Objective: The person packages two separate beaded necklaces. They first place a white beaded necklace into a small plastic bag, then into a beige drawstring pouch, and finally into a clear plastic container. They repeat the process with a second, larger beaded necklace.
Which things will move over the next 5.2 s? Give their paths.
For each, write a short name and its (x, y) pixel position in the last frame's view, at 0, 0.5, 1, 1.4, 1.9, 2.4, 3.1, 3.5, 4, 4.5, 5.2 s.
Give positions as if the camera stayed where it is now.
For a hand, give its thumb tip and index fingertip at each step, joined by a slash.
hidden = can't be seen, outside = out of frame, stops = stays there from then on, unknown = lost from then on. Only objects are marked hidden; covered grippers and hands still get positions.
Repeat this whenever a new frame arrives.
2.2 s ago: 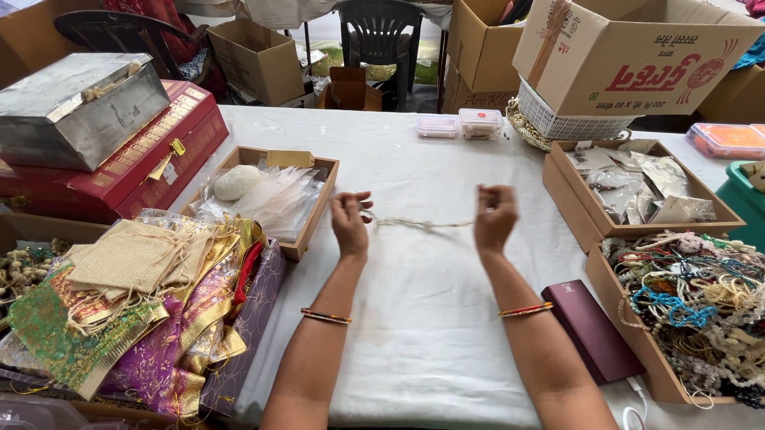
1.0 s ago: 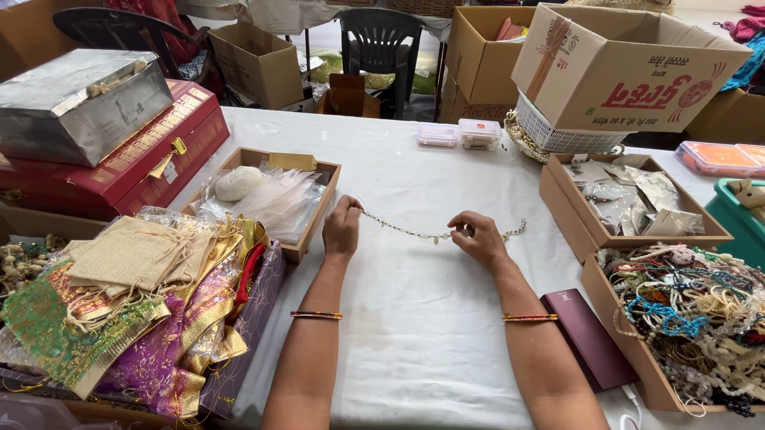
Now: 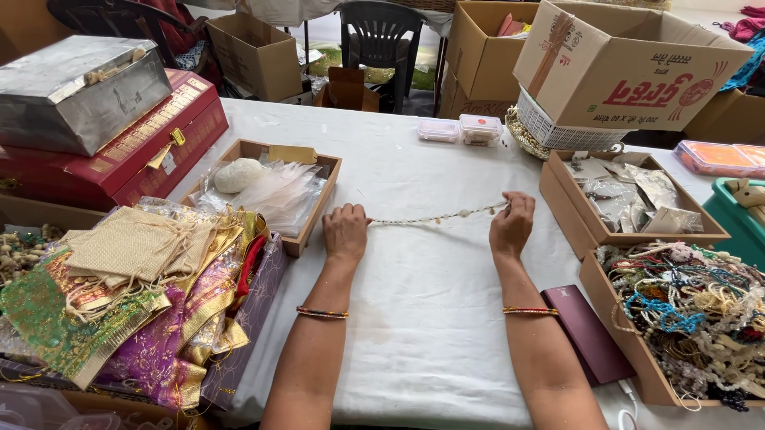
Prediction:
white beaded necklace: (435, 219) (466, 226) (428, 230) (470, 232) (453, 236) (414, 235) (404, 221) (404, 229) (383, 200) (400, 221) (410, 229)
left hand: (367, 220)/(358, 216) (404, 211)/(405, 216) (377, 199)/(386, 209) (391, 211)/(401, 209) (393, 211)/(395, 202) (407, 228)/(415, 239) (396, 207)/(400, 222) (389, 203)/(399, 228) (389, 205)/(387, 196) (402, 212)/(407, 211) (422, 239)/(410, 230)
right hand: (509, 207)/(505, 194) (421, 219)/(425, 209) (443, 205)/(440, 198) (413, 226)/(415, 196) (394, 253)/(394, 238) (416, 220)/(424, 217) (410, 222)/(410, 214) (418, 215)/(394, 220) (396, 235)/(393, 227) (402, 227)/(401, 213) (417, 218)/(423, 215)

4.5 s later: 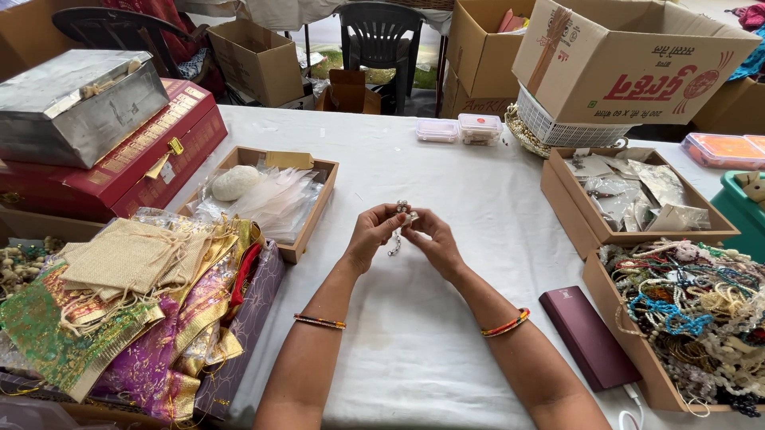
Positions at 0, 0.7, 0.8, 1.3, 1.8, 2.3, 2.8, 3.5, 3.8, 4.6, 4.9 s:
white beaded necklace: (402, 222) (412, 230) (406, 224) (412, 204) (396, 203) (408, 217) (411, 228) (409, 224) (416, 224) (413, 223) (403, 218)
left hand: (403, 213)/(409, 212) (425, 240)/(412, 231) (410, 232)/(405, 224) (413, 195)/(417, 206) (405, 206)/(405, 208) (400, 210)/(403, 224) (426, 237)/(414, 234) (413, 233)/(408, 227) (411, 223)/(409, 219) (414, 225)/(415, 217) (407, 218)/(406, 216)
right hand: (404, 229)/(403, 214) (419, 219)/(426, 216) (414, 220)/(422, 219) (408, 224)/(413, 220) (410, 231)/(403, 224) (412, 234)/(402, 230) (424, 221)/(424, 215) (419, 219)/(414, 220) (425, 218)/(417, 212) (427, 213)/(430, 208) (411, 230)/(412, 217)

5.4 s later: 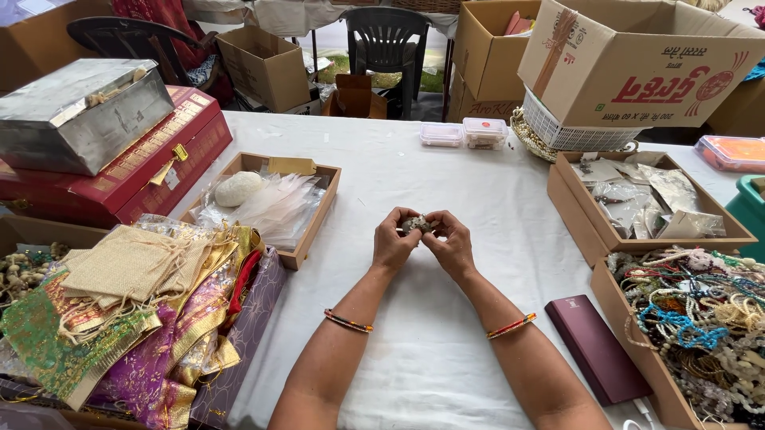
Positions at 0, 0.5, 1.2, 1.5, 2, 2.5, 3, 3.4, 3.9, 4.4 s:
left hand: (417, 227)/(416, 219) (416, 223)/(414, 206) (419, 230)/(420, 218) (426, 233)/(416, 213) (418, 227)/(420, 220) (413, 220)/(400, 209) (270, 186)/(261, 177) (259, 193)/(256, 191) (254, 186)/(248, 176) (269, 198)/(268, 207)
right hand: (425, 233)/(424, 221) (424, 229)/(425, 214) (422, 228)/(420, 220) (425, 227)/(425, 213) (431, 222)/(414, 212) (434, 223)/(415, 224) (442, 223)/(422, 219) stops

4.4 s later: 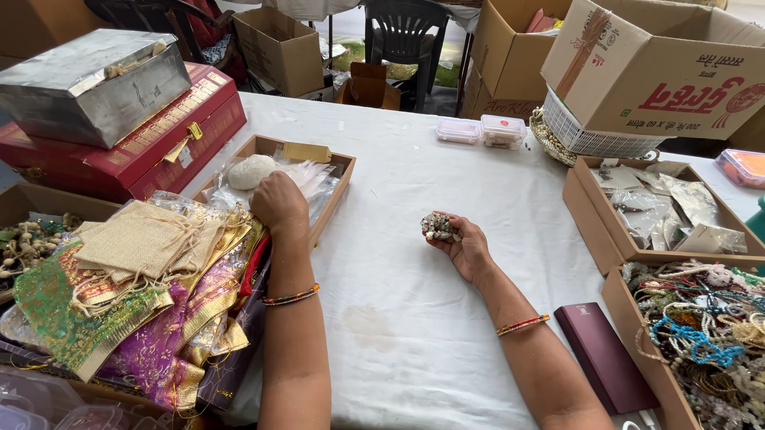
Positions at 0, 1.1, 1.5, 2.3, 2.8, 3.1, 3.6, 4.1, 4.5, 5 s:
white beaded necklace: (438, 227) (443, 225) (442, 228) (427, 231) (420, 234) (418, 212) (426, 220) (435, 229) (418, 224) (413, 222)
small clear plastic bag: (293, 182) (388, 207) (401, 210) (403, 203) (402, 203) (402, 202) (411, 215) (440, 215) (434, 206) (438, 203)
left hand: (284, 181)/(282, 191) (423, 233)/(413, 227) (415, 229)/(419, 221) (419, 246)/(432, 216) (415, 245)/(434, 218) (409, 238)/(431, 214) (418, 213)/(406, 190) (429, 251)/(442, 226) (419, 224)/(422, 219) (417, 221)/(419, 209)
right hand: (453, 219)/(433, 214) (460, 218)/(442, 208) (458, 221)/(439, 213) (429, 236)/(441, 218) (435, 243)/(433, 232) (419, 249)/(420, 227) (429, 228)/(431, 226) (471, 196)/(472, 198) (468, 201)/(480, 188) (640, 182)/(665, 169)

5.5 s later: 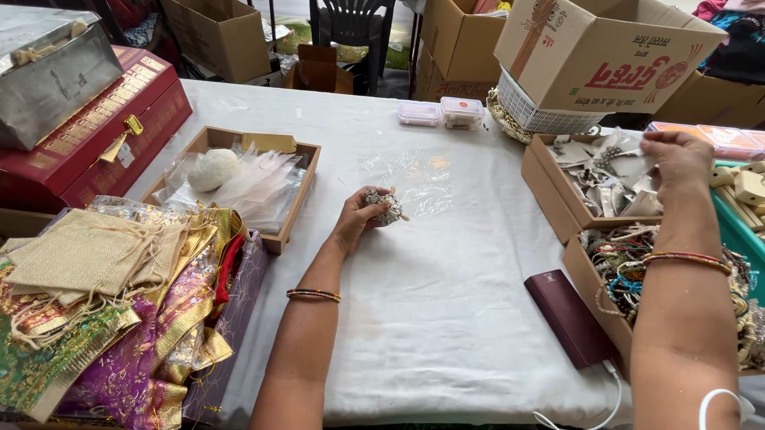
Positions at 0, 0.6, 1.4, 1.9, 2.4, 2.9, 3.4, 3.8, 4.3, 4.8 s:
white beaded necklace: (384, 208) (385, 209) (390, 224) (409, 206) (422, 230) (407, 225) (410, 214) (406, 223) (404, 232) (389, 220)
small clear plastic bag: (408, 186) (401, 196) (406, 204) (409, 204) (410, 224) (400, 217) (410, 206) (410, 209) (408, 223) (392, 216)
left hand: (386, 206)/(387, 194) (388, 206)/(388, 195) (386, 215)/(388, 201) (397, 199)/(392, 191) (389, 206)/(389, 205) (358, 192)/(375, 194) (395, 198)/(363, 166) (406, 222)/(404, 199) (399, 217)/(406, 210) (378, 205)/(384, 204)
right hand: (639, 139)/(645, 132) (432, 199)/(431, 199) (430, 210)/(429, 203) (428, 199)/(421, 196) (431, 203)/(425, 199) (429, 205)/(416, 210) (423, 209)/(419, 204) (419, 210)/(423, 206) (420, 215)/(422, 211) (397, 241)/(400, 216)

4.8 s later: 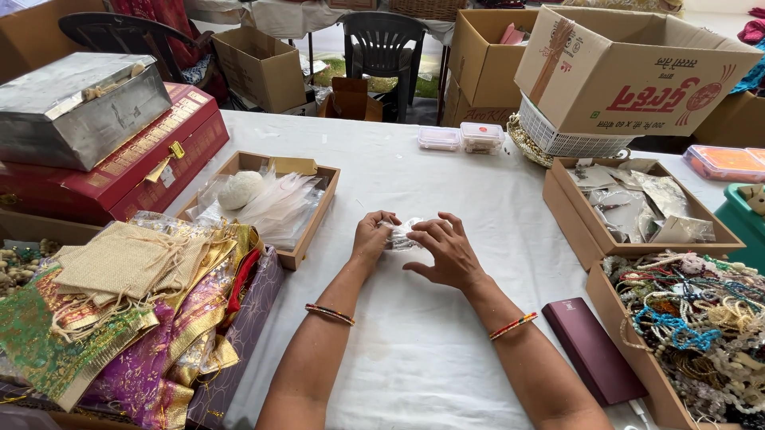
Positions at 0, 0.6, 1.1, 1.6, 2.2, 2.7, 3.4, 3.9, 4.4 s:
white beaded necklace: (402, 239) (416, 235) (414, 238) (417, 242) (413, 239) stops
small clear plastic bag: (404, 235) (417, 234) stops
stack of beige drawstring pouches: (127, 262) (127, 262) (127, 262) (127, 262) (127, 262) (174, 250) (153, 231) (123, 180) (123, 252)
left hand: (392, 225)/(398, 224) (417, 235)/(414, 226) (411, 223)/(413, 218) (412, 224)/(411, 223) (393, 201)/(383, 182) (198, 242)/(177, 210) (156, 222)/(167, 197) (145, 171)/(132, 181) (80, 265)/outside
right hand: (407, 260)/(410, 235) (425, 237)/(427, 227) (425, 228)/(420, 227) (425, 230)/(421, 230) (422, 230)/(418, 230) stops

